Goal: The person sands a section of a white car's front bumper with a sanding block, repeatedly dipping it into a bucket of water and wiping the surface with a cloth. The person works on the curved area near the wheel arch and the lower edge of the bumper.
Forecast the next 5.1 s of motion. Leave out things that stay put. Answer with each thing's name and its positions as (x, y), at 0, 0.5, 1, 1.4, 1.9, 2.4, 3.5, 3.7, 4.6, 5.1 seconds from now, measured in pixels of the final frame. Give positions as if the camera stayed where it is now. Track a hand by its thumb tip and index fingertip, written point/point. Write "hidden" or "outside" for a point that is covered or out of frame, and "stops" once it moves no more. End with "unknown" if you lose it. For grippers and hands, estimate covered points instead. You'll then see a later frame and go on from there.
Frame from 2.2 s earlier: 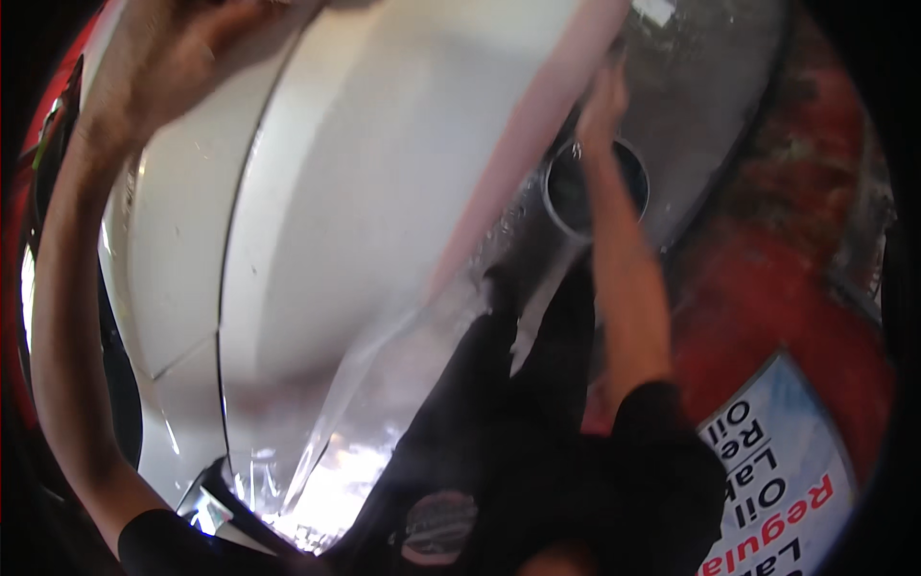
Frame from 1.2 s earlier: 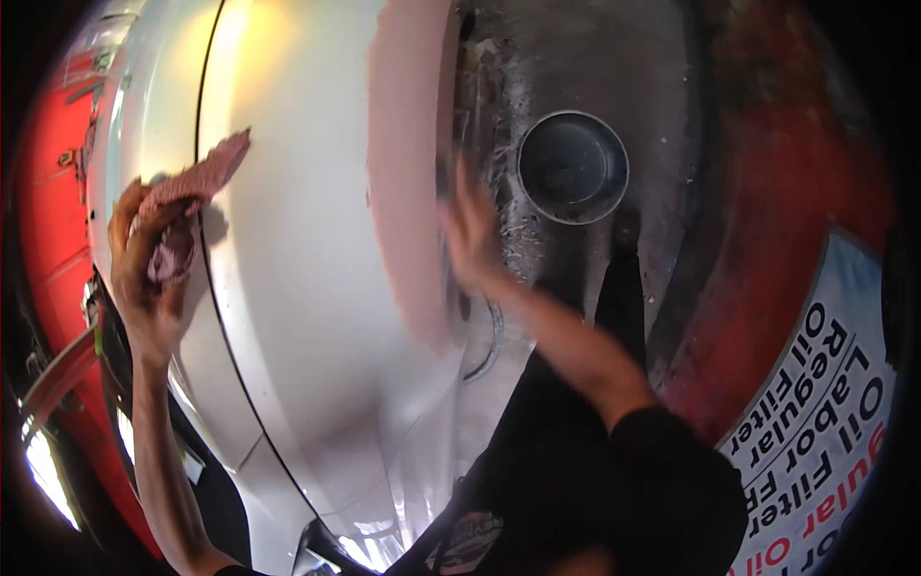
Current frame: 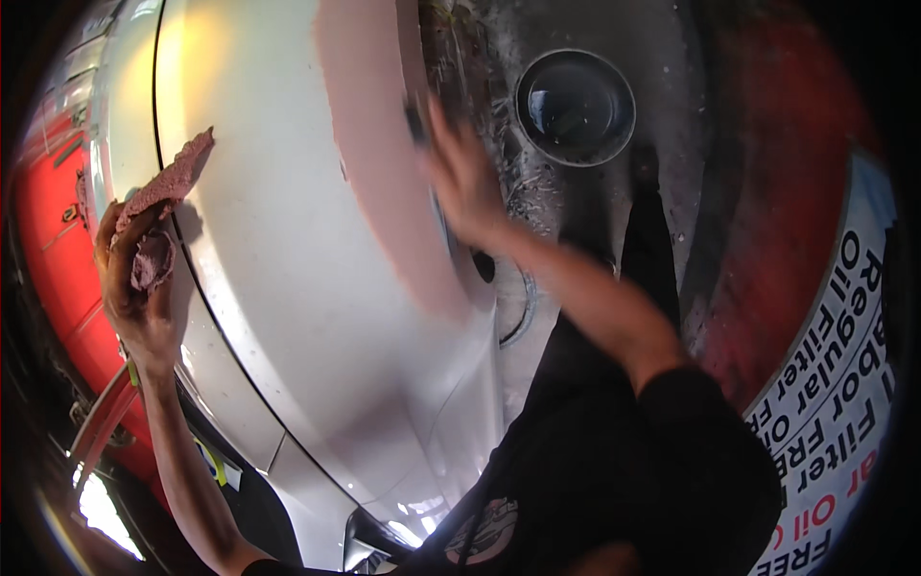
long sanding block: (429, 166) (428, 189) (435, 68) (436, 82) (431, 210) (429, 155) (436, 229) (436, 152) (441, 246) (441, 111)
pink cloth: (158, 219) (151, 226) (156, 202) (156, 205) (154, 218) (146, 220) (143, 209) (143, 201) (142, 213) (143, 202)
left hand: (161, 256)/(141, 208) (155, 266)/(141, 216) (156, 248)/(144, 198) (153, 249)/(137, 201) (153, 257)/(138, 210) (149, 255)/(133, 206) (141, 246)/(129, 197) (141, 243)/(125, 205) (139, 254)/(123, 210) (144, 243)/(130, 194)
right hand: (425, 131)/(436, 77) (424, 150)/(433, 91) (422, 53)/(438, 12) (421, 70)/(440, 25) (422, 154)/(434, 100) (418, 104)/(431, 56) (423, 179)/(437, 118) (419, 141)/(436, 91) (422, 205)/(438, 145) (427, 104)/(442, 54)

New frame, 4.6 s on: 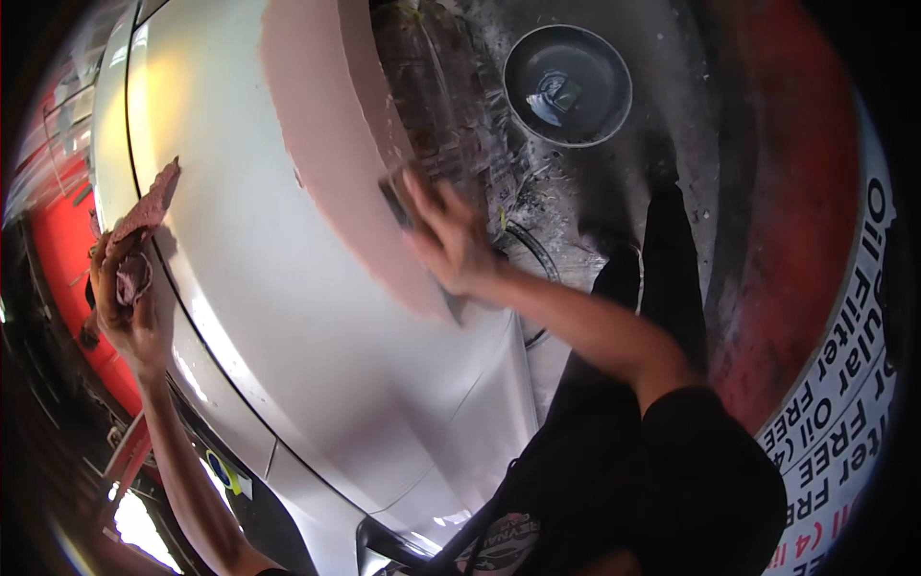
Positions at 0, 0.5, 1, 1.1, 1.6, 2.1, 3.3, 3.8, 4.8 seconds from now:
long sanding block: (422, 242) (407, 105) (399, 110) (414, 230) (410, 174) (403, 109) (411, 133) (427, 262) (414, 109)
pink cloth: (138, 240) (136, 230) (140, 234) (142, 247) (134, 238) (134, 221) (135, 218) (133, 241) (134, 214)
left hand: (138, 277)/(121, 239) (140, 266)/(124, 224) (146, 276)/(129, 232) (145, 278)/(128, 237) (137, 269)/(117, 230) (136, 265)/(119, 226) (131, 263)/(117, 225) (131, 275)/(113, 238) (133, 256)/(119, 213)
right hand: (397, 202)/(403, 139) (390, 100)/(399, 50) (376, 102)/(390, 56) (393, 175)/(399, 117) (397, 133)/(403, 79) (382, 98)/(398, 55) (389, 138)/(401, 83) (404, 233)/(406, 172) (392, 103)/(399, 57)

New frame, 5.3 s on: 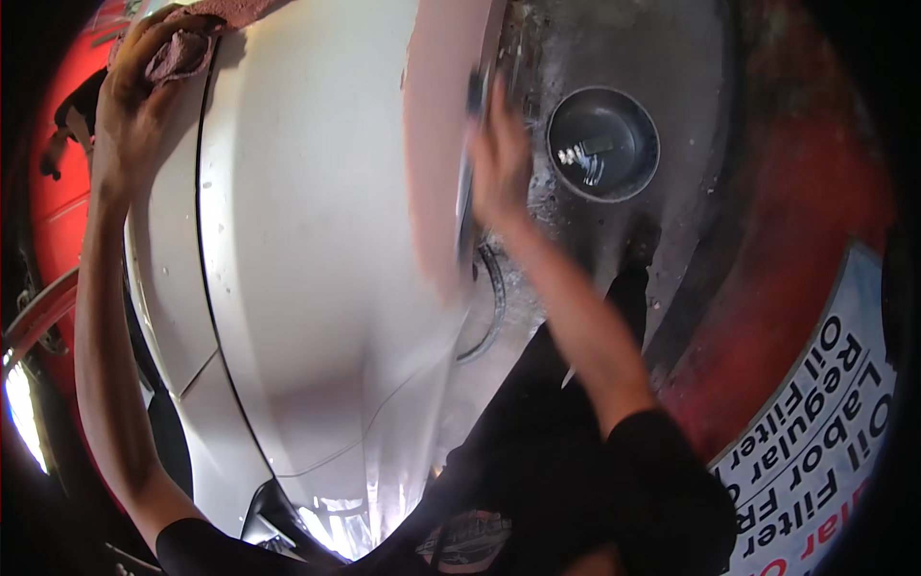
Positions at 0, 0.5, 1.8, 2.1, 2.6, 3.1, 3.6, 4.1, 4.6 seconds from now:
long sanding block: (471, 161) (469, 187) (491, 121) (463, 176) (477, 150) (465, 166) (464, 232) (471, 160) (486, 114)
pink cloth: (190, 40) (196, 35) (183, 22) (173, 30) (181, 19) (173, 27) stops
left hand: (185, 62)/(202, 14) (176, 63)/(198, 15) (157, 50)/(171, 4) (156, 56)/(174, 9) (147, 58)/(163, 11) (145, 60)/(161, 15) (158, 47)/(173, 7) (148, 57)/(166, 12) (146, 66)/(160, 18)
right hand: (485, 109)/(511, 64) (476, 125)/(506, 74) (483, 103)/(509, 62) (469, 139)/(497, 91) (457, 144)/(488, 93) (455, 163)/(487, 116) (457, 199)/(486, 148) (463, 135)/(488, 88) (465, 122)/(490, 76)

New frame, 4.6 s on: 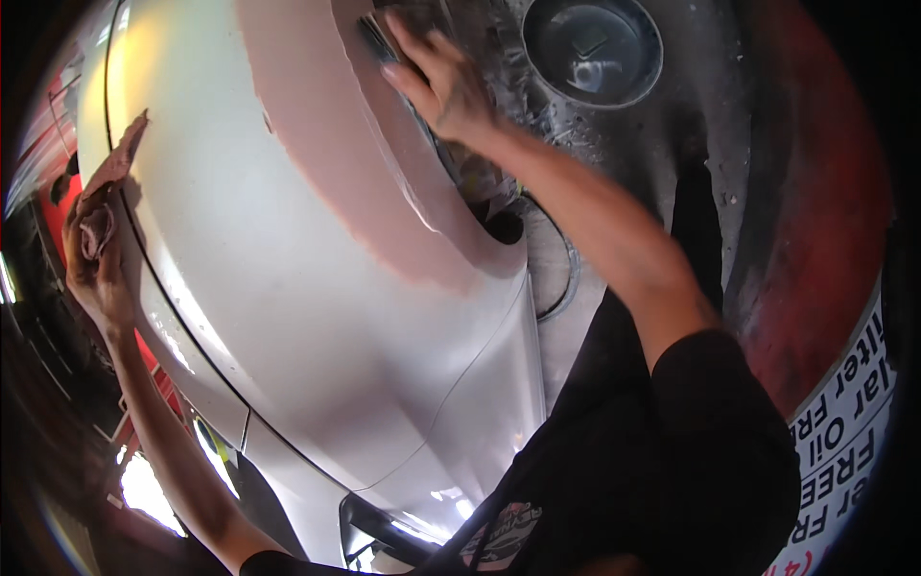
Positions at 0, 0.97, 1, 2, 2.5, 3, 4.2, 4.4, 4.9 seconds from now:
long sanding block: (410, 89) (637, 237) (644, 232) (715, 169) (713, 169) (663, 142) hidden hidden hidden
pink cloth: (102, 202) (342, 22) (348, 37) (333, 37) (513, 277) (627, 143) hidden hidden hidden
left hand: (105, 238)/(90, 204) (336, 38)/(355, 13) (356, 56)/(372, 31) (363, 37)/(359, 5) (529, 297)/(522, 282) (653, 173)/(606, 128) outside outside unknown
right hand: (392, 110)/(392, 50) (628, 199)/(628, 177) (636, 196)/(637, 176) (704, 121)/(693, 113) (698, 118)/(688, 115) (629, 86)/(616, 113) unknown

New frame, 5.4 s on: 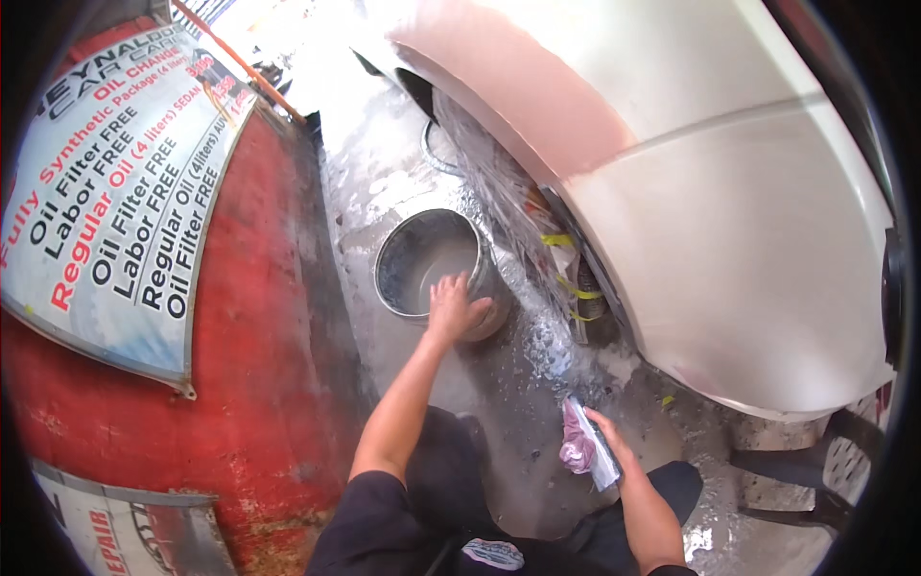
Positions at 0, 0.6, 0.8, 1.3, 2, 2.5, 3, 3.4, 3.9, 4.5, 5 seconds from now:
long sanding block: (594, 444) (598, 443) (603, 437) (601, 433) (550, 417) (527, 380) (548, 346) (564, 329) (550, 124) (517, 79) (571, 153)
pink cloth: (576, 444) (582, 448) (586, 442) (586, 438) (532, 412) (496, 376) (492, 284) (487, 277) (505, 276) (512, 284) (518, 291)
gray bucket: (439, 271) (443, 287) (461, 299) (495, 346) (505, 353) stops
left hand: (482, 301)/(467, 287) (471, 287)/(461, 293) (490, 306)/(479, 312) (541, 375)/(525, 383) (542, 411)/(532, 392) (500, 360)/(497, 365) (493, 287)/(489, 280) (513, 292)/(511, 285) (526, 293)/(522, 286) (526, 289)/(525, 282) (519, 286)/(518, 282)
right hand: (583, 409)/(569, 417) (596, 412)/(585, 401) (598, 410)/(586, 399) (605, 403)/(585, 384) (553, 388)/(553, 353) (505, 357)/(497, 334) (539, 346)/(543, 336) (555, 323)/(528, 286) (562, 132)/(498, 109) (521, 95)/(479, 90) (580, 149)/(529, 136)

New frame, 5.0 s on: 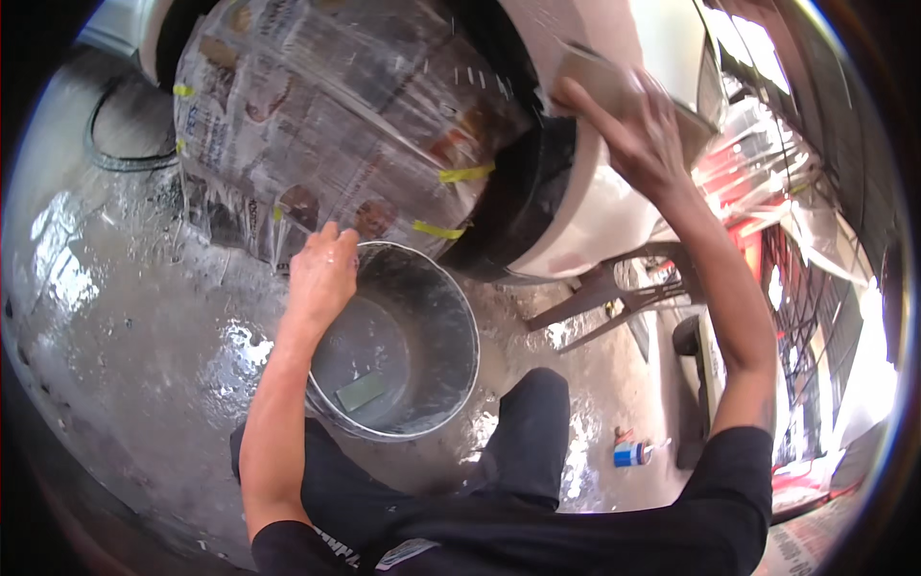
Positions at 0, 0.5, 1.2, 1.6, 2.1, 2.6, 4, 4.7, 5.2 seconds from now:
long sanding block: (633, 105) (590, 71) (639, 109) (623, 94) (579, 44) (619, 98) (607, 97) (631, 118) (565, 35)
right hand: (592, 94)/(555, 65) (584, 88)/(528, 70) (613, 114)/(570, 92) (593, 101)/(553, 77) (545, 67)/(508, 34) (570, 85)/(543, 50) (566, 82)/(521, 51) (586, 108)/(551, 82) (536, 66)/(495, 38)

